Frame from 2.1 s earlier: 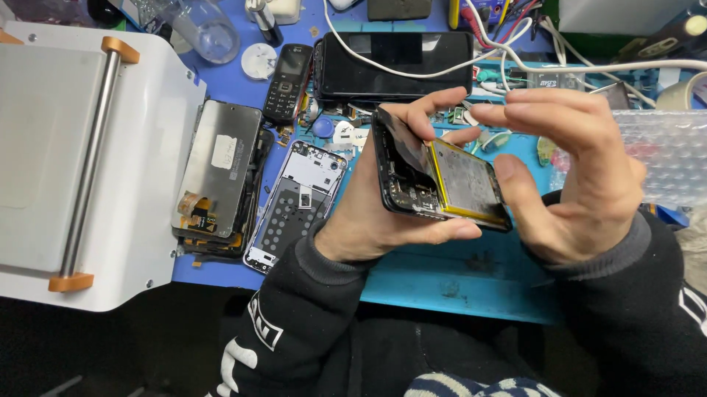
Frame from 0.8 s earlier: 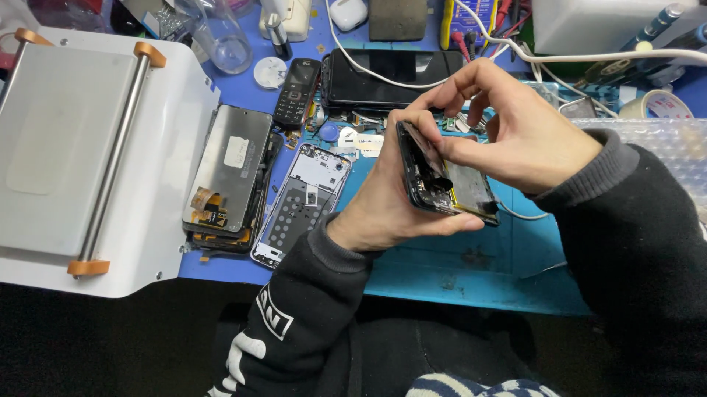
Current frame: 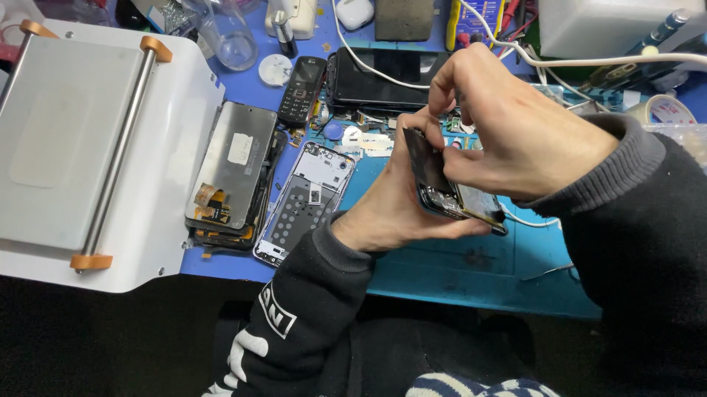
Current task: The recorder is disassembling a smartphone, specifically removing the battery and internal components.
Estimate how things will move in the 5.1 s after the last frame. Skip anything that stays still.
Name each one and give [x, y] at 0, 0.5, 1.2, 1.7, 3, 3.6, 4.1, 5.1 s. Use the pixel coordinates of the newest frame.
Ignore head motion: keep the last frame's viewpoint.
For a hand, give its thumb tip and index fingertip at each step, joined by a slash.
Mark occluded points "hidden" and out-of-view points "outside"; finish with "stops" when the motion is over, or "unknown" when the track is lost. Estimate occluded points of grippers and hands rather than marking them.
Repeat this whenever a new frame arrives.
opened smartphone with yellow-edged battery: [451, 190] [452, 173] [470, 178] [465, 193] [437, 223] [454, 221] stops
white charging cable: [532, 224] [532, 224] [532, 224] [532, 224] [532, 224] [588, 154] [614, 149] [598, 147]
small black speaker module: hidden hidden [533, 210] [528, 212] [494, 237] [508, 235] stops
left hand: [481, 228]/[442, 141] [475, 225]/[435, 137] [466, 246]/[435, 143] [349, 103]/[408, 111] [385, 228]/[337, 210] [392, 225]/[341, 198] [395, 225]/[352, 192] [393, 226]/[349, 194]
right hand: [445, 154]/[440, 102] [508, 231]/[511, 135] [508, 232]/[513, 129] [504, 235]/[496, 151] [483, 258]/[468, 191] [553, 242]/[547, 218] [525, 241]/[522, 216] [532, 241]/[525, 219]

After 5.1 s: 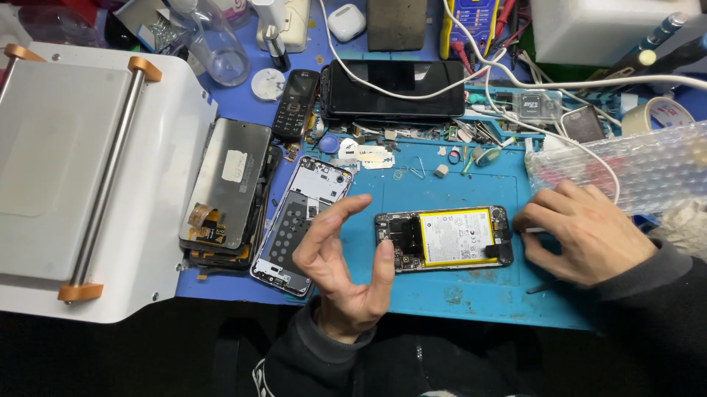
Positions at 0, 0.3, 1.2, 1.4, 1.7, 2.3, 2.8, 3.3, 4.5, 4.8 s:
white charging cable: [591, 154] [594, 151] [503, 53] [518, 43] [498, 72] [486, 88] [491, 88] [487, 88] [487, 92] [482, 96]
white earbuds case: [347, 22] [347, 22] [347, 22] [358, 20] [375, 17] [408, 10] [471, 55] [466, 60] [470, 70] [459, 75]
left hand: [384, 243]/[336, 215] [389, 241]/[363, 219] unknown
right hand: [531, 247]/[523, 223] [547, 238]/[530, 208] [495, 98]/[490, 69] [505, 96]/[500, 62] [501, 100]/[515, 81] [486, 109]/[505, 87] [493, 102]/[500, 76] [491, 103]/[499, 79] [486, 102]/[499, 94] [484, 102]/[497, 96]

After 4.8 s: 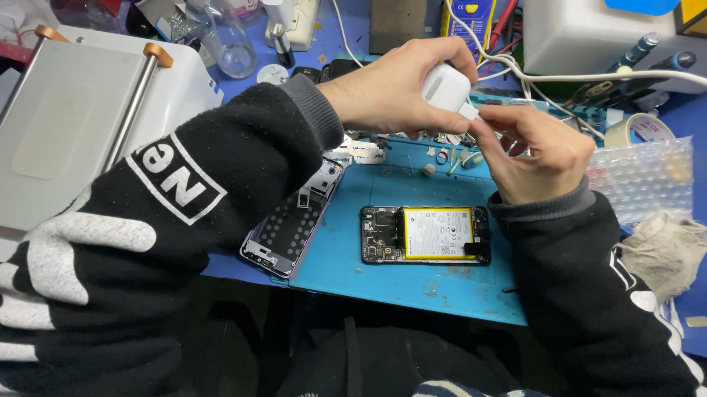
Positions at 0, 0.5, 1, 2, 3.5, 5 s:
white charging cable: [472, 112] [469, 96] [449, 93] [425, 90] [413, 90] [413, 90]
white earbuds case: [447, 88] [417, 68] [389, 53] [357, 35] [348, 39] [348, 39]
left hand: [469, 125]/[465, 85] [437, 101]/[432, 77] unknown
right hand: [473, 118]/[485, 113] [483, 117]/[509, 97] [538, 117]/[534, 120] [498, 124]/[502, 130] [464, 151]/[466, 145] [440, 175]/[440, 166]

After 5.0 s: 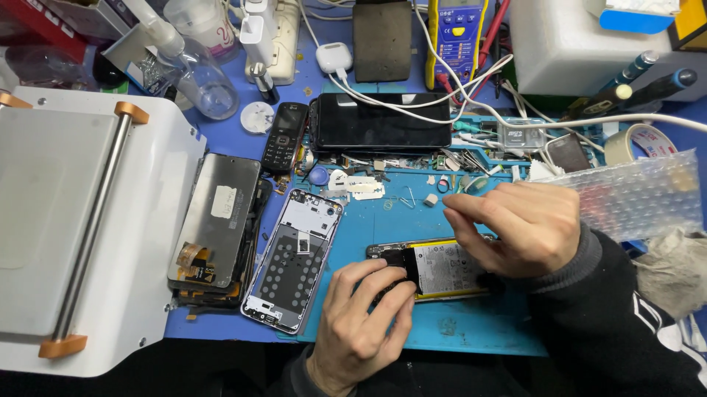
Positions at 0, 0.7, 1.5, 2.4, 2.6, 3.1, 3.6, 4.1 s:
left hand: [408, 297]/[410, 282] [404, 281]/[397, 249] [433, 307]/[440, 274] [457, 331]/[451, 283] [459, 332]/[452, 284] [461, 336]/[454, 289] stops
right hand: [453, 207]/[453, 199] [628, 254]/[622, 238] [525, 271]/[526, 257] [498, 300]/[492, 256] [502, 301]/[497, 258] [498, 302]/[497, 253] [497, 303]/[499, 257] [510, 305]/[503, 257]

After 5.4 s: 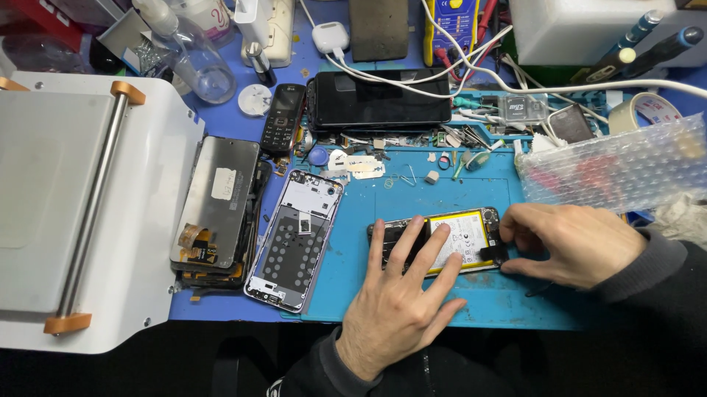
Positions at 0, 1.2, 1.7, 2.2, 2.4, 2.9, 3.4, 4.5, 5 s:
thin metal pry tool: [538, 290] [538, 290] [538, 290] [538, 290] [538, 290] [538, 290] [538, 290] [625, 300] [602, 264]
crumpled grey cloth: [680, 218] [680, 218] [680, 218] [680, 218] [680, 218] [689, 213] [669, 243] stops
left hand: [462, 308]/[455, 260] [456, 308]/[451, 262] [454, 309]/[450, 264] [452, 304]/[448, 262] [453, 301]/[451, 261] [451, 301]/[451, 261] [453, 303]/[449, 261] [456, 309]/[448, 266] [462, 326]/[455, 268]
right hand: [504, 271]/[510, 235] [495, 278]/[490, 233] [490, 282]/[491, 233] outside [666, 279]/[672, 268] [653, 244]/[666, 224] [584, 301]/[560, 274] [566, 305]/[567, 287] [540, 260]/[556, 249]

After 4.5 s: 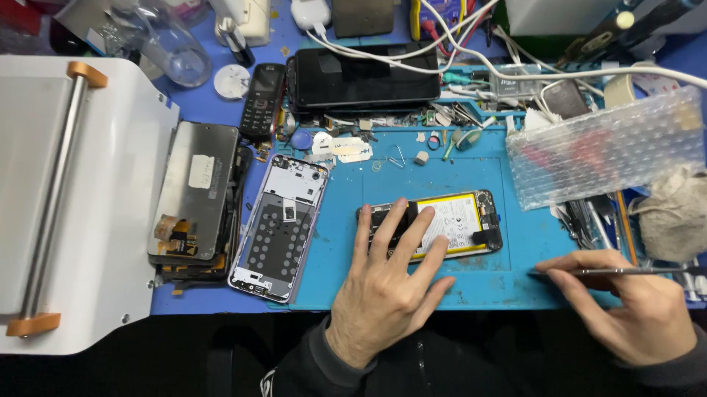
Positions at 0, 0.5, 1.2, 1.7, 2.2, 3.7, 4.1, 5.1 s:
thin metal pry tool: [619, 271] [581, 231] [566, 240] [564, 242] [553, 264] [514, 226] [527, 258] [471, 294]
small black speaker module: [486, 237] [486, 237] [486, 237] [486, 237] [481, 233] [493, 248] [491, 245] [435, 272]
left hand: [448, 287]/[440, 244] [455, 303]/[447, 245] [456, 310]/[456, 247] [456, 312]/[458, 248] [456, 313]/[457, 250] [459, 323]/[454, 260] [456, 312]/[456, 248] [418, 283]/[411, 284]
right hand: [559, 278]/[560, 260] [533, 234]/[550, 222] [519, 248]/[529, 235] [518, 254]/[519, 239] [521, 266]/[509, 248] [502, 242]/[509, 221] [505, 250]/[514, 230] [480, 262]/[478, 245]

